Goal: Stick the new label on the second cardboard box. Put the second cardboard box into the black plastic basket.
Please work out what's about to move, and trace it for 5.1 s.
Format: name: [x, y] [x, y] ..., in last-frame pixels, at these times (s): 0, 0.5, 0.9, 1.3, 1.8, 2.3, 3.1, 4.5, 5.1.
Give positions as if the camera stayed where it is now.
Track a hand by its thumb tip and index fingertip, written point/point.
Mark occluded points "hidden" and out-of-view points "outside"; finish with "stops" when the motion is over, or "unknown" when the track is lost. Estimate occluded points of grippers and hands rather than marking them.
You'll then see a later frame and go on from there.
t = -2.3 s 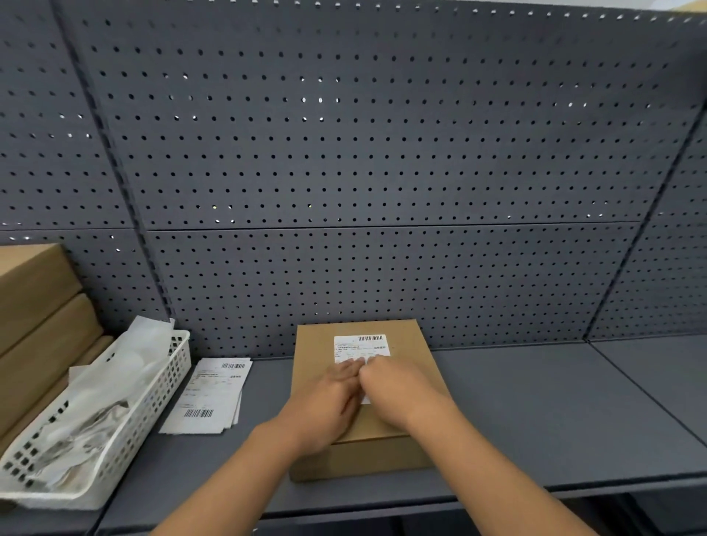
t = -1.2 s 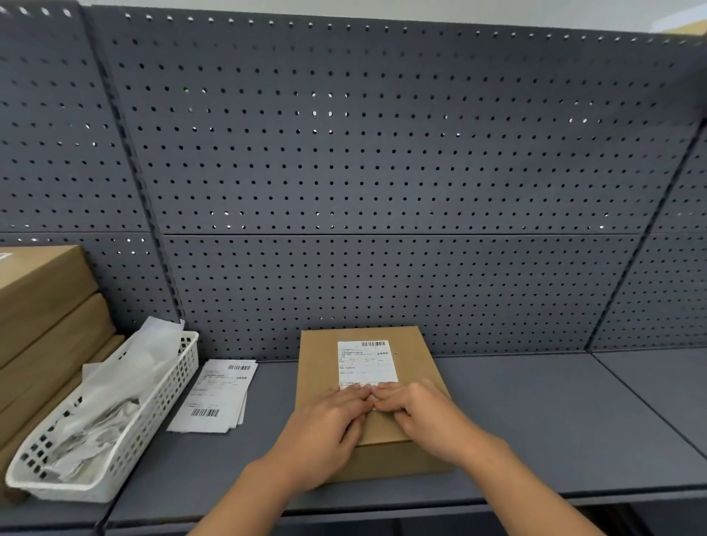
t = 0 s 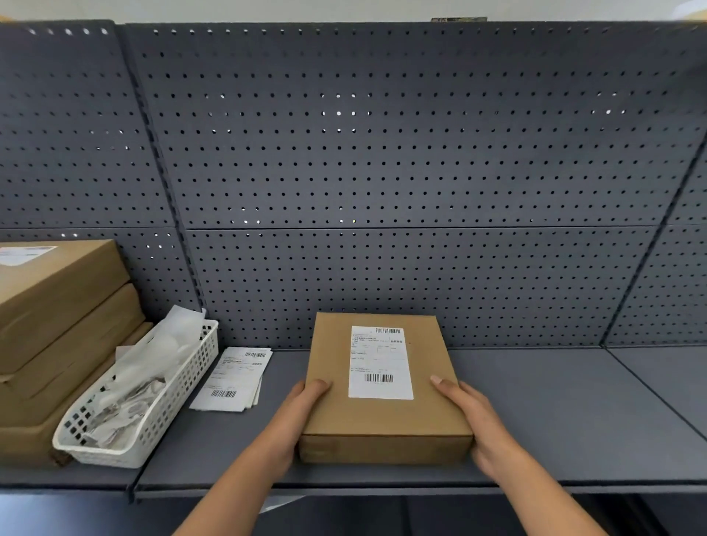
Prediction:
cardboard box with intact shipping label: [382, 386] [404, 381] [433, 385] [486, 404] [591, 493] outside outside outside outside
left hand: [330, 377]/[332, 381] [346, 376]/[350, 367] [371, 370]/[378, 365] [422, 373]/[429, 367] [510, 430]/[517, 429] outside outside outside outside
right hand: [434, 378]/[427, 379] [465, 376]/[453, 373] [501, 388]/[489, 379] [568, 433]/[555, 420] outside outside outside outside outside

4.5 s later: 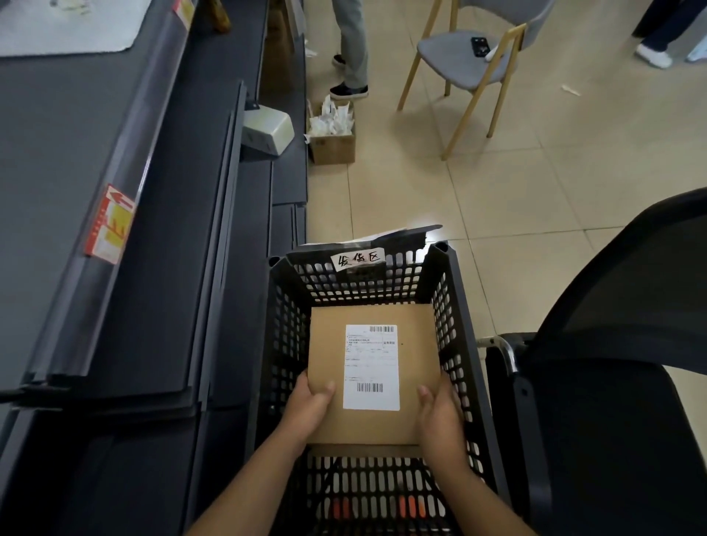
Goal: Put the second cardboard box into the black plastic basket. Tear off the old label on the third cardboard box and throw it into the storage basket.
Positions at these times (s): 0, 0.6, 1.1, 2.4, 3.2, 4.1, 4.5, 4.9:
cardboard box with intact shipping label: [371, 378] [357, 407] [357, 407] [357, 407] hidden hidden hidden hidden
left hand: [332, 380]/[317, 367] [326, 368]/[315, 345] [300, 383]/[290, 329] unknown
right hand: [421, 387]/[436, 371] [408, 392]/[409, 353] [414, 392]/[409, 330] unknown

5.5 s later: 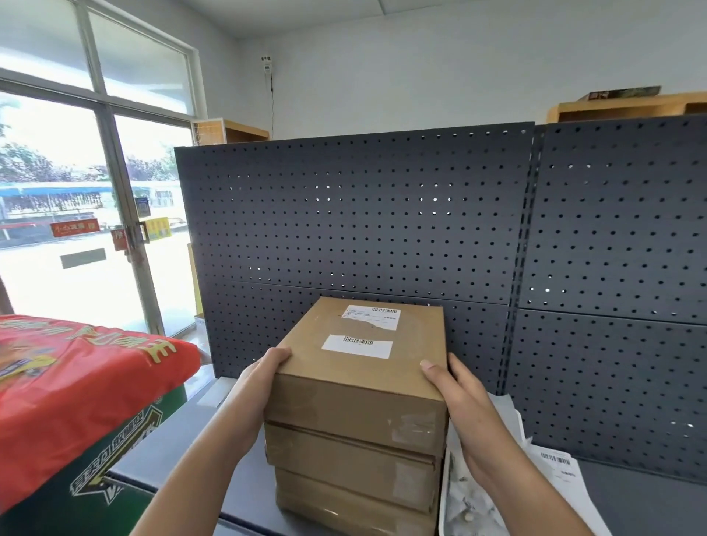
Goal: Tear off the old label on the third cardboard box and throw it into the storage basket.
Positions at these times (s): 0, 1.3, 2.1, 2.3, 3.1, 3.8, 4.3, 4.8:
cardboard box with torn label: [361, 367] [618, 432] outside outside outside outside stops
torn label piece with barcode: [358, 345] [674, 417] outside outside outside outside stops
left hand: [291, 349]/[298, 366] [528, 416]/[527, 428] outside outside outside outside outside outside
right hand: [423, 363]/[417, 353] outside outside outside outside outside outside outside

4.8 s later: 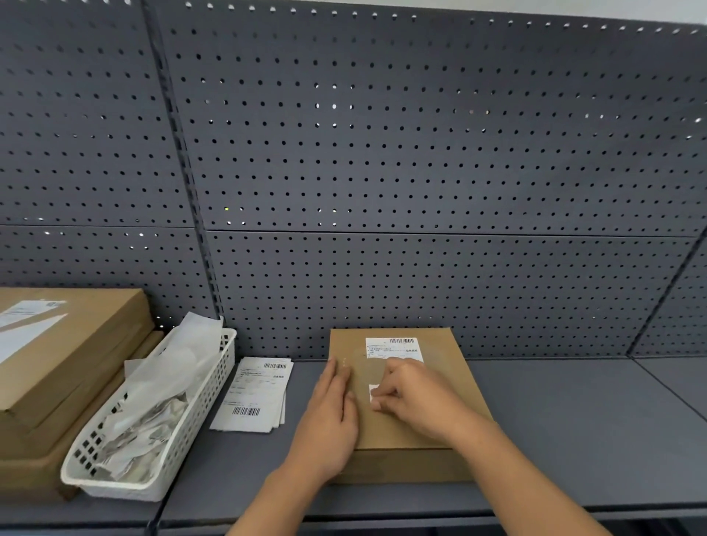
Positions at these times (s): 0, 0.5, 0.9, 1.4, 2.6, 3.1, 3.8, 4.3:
right hand: [369, 394]/[369, 391] [365, 390]/[363, 386] [364, 393]/[364, 381] [367, 396]/[372, 399] [363, 396]/[366, 395] [365, 389]/[369, 389] [371, 371]/[386, 379] [377, 383]/[386, 390]

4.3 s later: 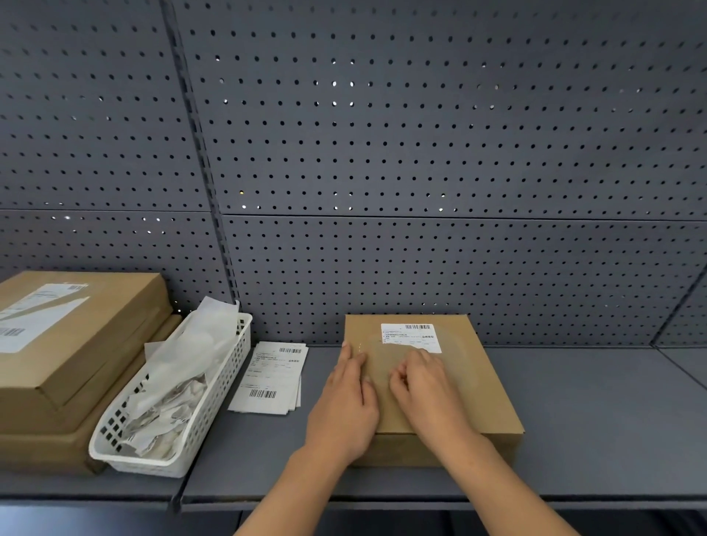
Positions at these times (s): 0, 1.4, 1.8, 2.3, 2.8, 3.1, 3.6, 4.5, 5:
torn label piece with barcode: hidden [441, 377] [460, 373] [484, 361] [436, 355] [429, 342] [279, 342] hidden hidden
left hand: [367, 374]/[365, 346] [366, 375]/[364, 350] [367, 375]/[365, 350] [367, 375]/[362, 350] [416, 357]/[421, 344] [415, 359]/[420, 346] [266, 343]/[271, 334] [182, 369]/[184, 371] [193, 345]/[200, 342]
right hand: [395, 368]/[403, 375] [463, 372]/[467, 381] [459, 376]/[458, 380] [486, 353]/[485, 360] [435, 355]/[436, 357] [417, 354]/[421, 342] [366, 375]/[368, 388] [330, 368]/[329, 379] [380, 351]/[375, 364]

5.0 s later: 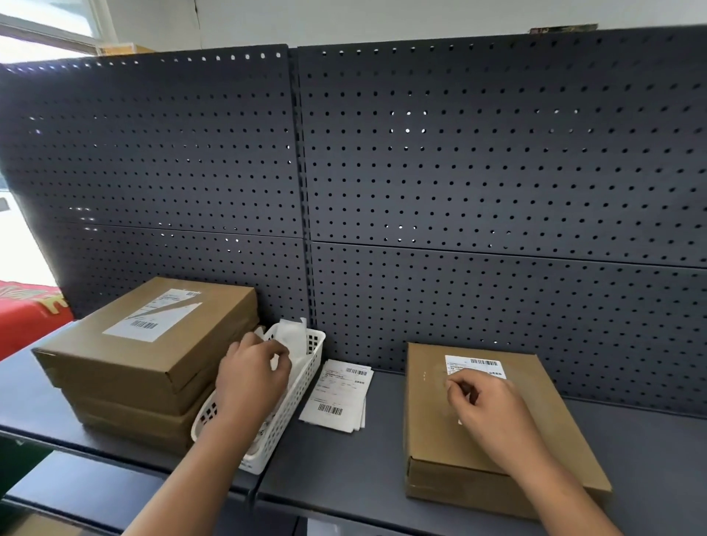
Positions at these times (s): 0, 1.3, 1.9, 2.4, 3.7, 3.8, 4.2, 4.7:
thin white label strip: hidden [465, 424] [475, 423] [483, 421] [489, 379] [470, 376] [387, 381] [322, 380]
left hand: [280, 356]/[284, 354] [439, 412]/[444, 404] [440, 411]/[440, 410] [439, 414]/[440, 414] [475, 391]/[472, 379] [455, 386]/[454, 379] [388, 383]/[390, 382] [329, 378]/[340, 380]
right hand: [453, 387]/[447, 399] [464, 410]/[462, 419] [458, 411]/[464, 418] [486, 397]/[485, 406] [491, 369]/[492, 370] [469, 372]/[469, 372] [397, 380]/[395, 380] [338, 375]/[334, 379]

